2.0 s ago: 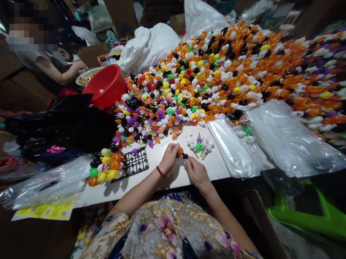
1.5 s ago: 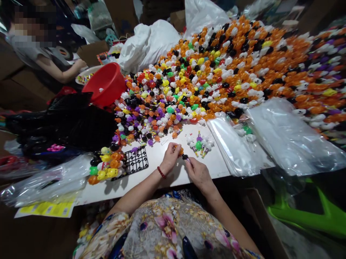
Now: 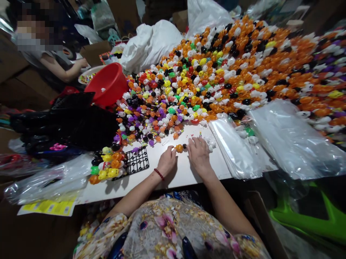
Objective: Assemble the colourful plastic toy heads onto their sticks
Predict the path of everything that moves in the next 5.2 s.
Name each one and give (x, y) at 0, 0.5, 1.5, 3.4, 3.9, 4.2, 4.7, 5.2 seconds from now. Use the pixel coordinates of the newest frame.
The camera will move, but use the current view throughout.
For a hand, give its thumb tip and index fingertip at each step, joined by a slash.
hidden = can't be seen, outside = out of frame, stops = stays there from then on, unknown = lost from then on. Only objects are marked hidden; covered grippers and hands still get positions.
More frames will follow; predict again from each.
stick with orange ornament: hidden (177, 131) (182, 159) (245, 183) (203, 140) (184, 120) (163, 98) (169, 114)
left hand: (175, 150)/(175, 148) (165, 144)/(166, 147) (175, 155)/(174, 157) (177, 153)/(174, 157) (176, 153)/(174, 157) (172, 149)/(167, 144) (164, 145)/(157, 140) (165, 150)/(162, 147)
right hand: (187, 146)/(185, 140) (181, 135)/(178, 134) (177, 161)/(180, 163) (223, 175)/(217, 174) (212, 97)/(212, 99) unknown

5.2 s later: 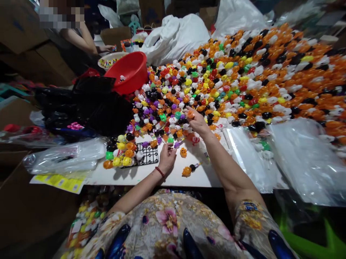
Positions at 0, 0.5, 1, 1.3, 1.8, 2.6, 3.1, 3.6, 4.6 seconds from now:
stick with black ornament: (192, 168) (202, 176) (223, 153) (219, 152) stops
stick with orange ornament: (191, 115) (187, 196) (212, 158) (190, 166) (183, 174) (195, 165) (201, 160) stops
orange pumpkin head: (183, 153) (188, 155) (180, 158) (178, 166) (177, 170) (191, 156) (194, 158) (196, 161) (196, 161)
green toy head: (170, 140) (170, 140) (170, 140) (170, 140) (170, 140) (171, 142) (170, 152) (171, 155) (172, 158)
stick with purple ornament: (177, 145) (177, 145) (177, 145) (177, 145) (177, 145) (177, 145) (176, 148) (178, 159) (182, 163)
left hand: (177, 149)/(174, 146) (188, 157)/(190, 153) (183, 162)/(180, 160) (180, 172)/(179, 167) (177, 168)/(178, 168) (174, 146)/(173, 143) (172, 153)/(170, 149) (173, 153)/(169, 154) (177, 157)/(173, 157)
right hand: (183, 114)/(181, 113) (186, 183)/(183, 178) (203, 156)/(204, 153) (189, 169)/(185, 160) (184, 176)/(180, 169) (190, 152)/(188, 148) (179, 149)/(175, 145) (181, 163)/(176, 154) (182, 166)/(180, 163)

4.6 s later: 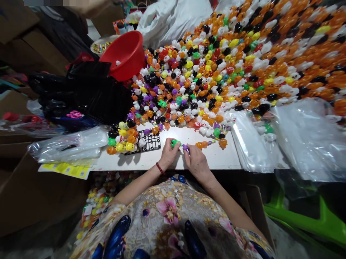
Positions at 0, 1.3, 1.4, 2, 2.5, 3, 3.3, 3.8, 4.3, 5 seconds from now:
green toy head: (174, 143) (175, 146) (176, 148) (194, 131) stops
stick with purple ornament: (185, 147) (183, 152) (184, 152) (202, 137) stops
white toy head: (142, 143) (142, 143) (142, 143) (142, 143) (142, 143) (150, 149) (150, 151) (157, 150) (162, 154) (164, 155)
stick with purple ornament: (147, 132) (147, 132) (147, 132) (147, 132) (147, 132) (147, 132) (147, 128) (165, 148) (168, 154) (169, 156)
left hand: (180, 142)/(175, 142) (180, 145)/(177, 146) (180, 146)/(178, 148) (171, 150)/(169, 147) (156, 158)/(157, 157) (148, 144)/(150, 149) (147, 145)/(151, 149) (155, 143)/(157, 147) (161, 145)/(159, 154) (164, 145)/(161, 155)
right hand: (185, 150)/(183, 147) (184, 152)/(184, 154) (184, 153)/(184, 156) (202, 139)/(202, 136) (143, 145)/(137, 137) (151, 142)/(144, 137) (151, 128)/(146, 127) (168, 151)/(163, 149) (170, 155)/(167, 158) (170, 157)/(168, 159)

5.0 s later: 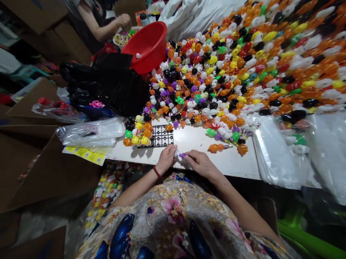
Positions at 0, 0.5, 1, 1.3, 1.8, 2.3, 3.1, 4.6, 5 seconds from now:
white toy head: (177, 153) (180, 155) (201, 134) stops
stick with purple ornament: (182, 155) (183, 158) (207, 137) stops
orange pumpkin head: (169, 127) (169, 127) (169, 127) (170, 125) (167, 142) (176, 147) (184, 148) hidden hidden
stick with black ornament: hidden hidden hidden hidden hidden (186, 145) (190, 152) hidden hidden
orange pumpkin head: hidden hidden hidden hidden hidden hidden hidden (175, 122) (182, 136)
left hand: (178, 144)/(173, 153) (179, 148)/(176, 156) (175, 135)/(174, 131) (171, 128)/(171, 124) (168, 137)/(166, 139) (177, 139)/(176, 143) (183, 144)/(182, 145) (177, 124)/(176, 120) (183, 133)/(179, 133)
right hand: (184, 157)/(180, 158) (182, 158)/(180, 162) (205, 145)/(204, 138) (181, 131)/(177, 130) (170, 119)/(168, 118) (191, 147)/(187, 146) (191, 156)/(189, 154) (193, 118)/(190, 118) (197, 136)/(199, 135)

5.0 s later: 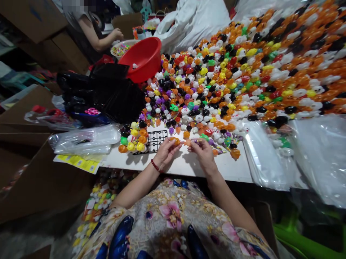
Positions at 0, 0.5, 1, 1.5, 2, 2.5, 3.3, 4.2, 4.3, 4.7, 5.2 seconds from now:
orange pumpkin head: (176, 142) (183, 145) (184, 147) (182, 153) (183, 155) (184, 156) (210, 141) hidden hidden hidden hidden
stick with orange ornament: (188, 143) (189, 149) (189, 149) (187, 156) (187, 159) (189, 159) (216, 144) hidden hidden hidden hidden
orange pumpkin head: (187, 135) (187, 135) (187, 135) (187, 135) (187, 135) (187, 135) (179, 140) hidden hidden hidden hidden
left hand: (177, 139)/(174, 139) (182, 142)/(179, 141) (185, 143)/(181, 144) (184, 144)/(180, 150) (185, 148)/(182, 153) (186, 148)/(184, 153) (182, 144)/(182, 144) (206, 157)/(205, 156) (205, 159)/(203, 160) (200, 156)/(197, 158) unknown
right hand: (190, 141)/(193, 140) (191, 150)/(193, 151) (191, 154)/(191, 150) (189, 158)/(185, 156) (188, 159)/(186, 158) (189, 159)/(191, 157) (217, 146)/(217, 146) (209, 161)/(203, 154) (208, 160)/(203, 155) (202, 164)/(196, 151) unknown

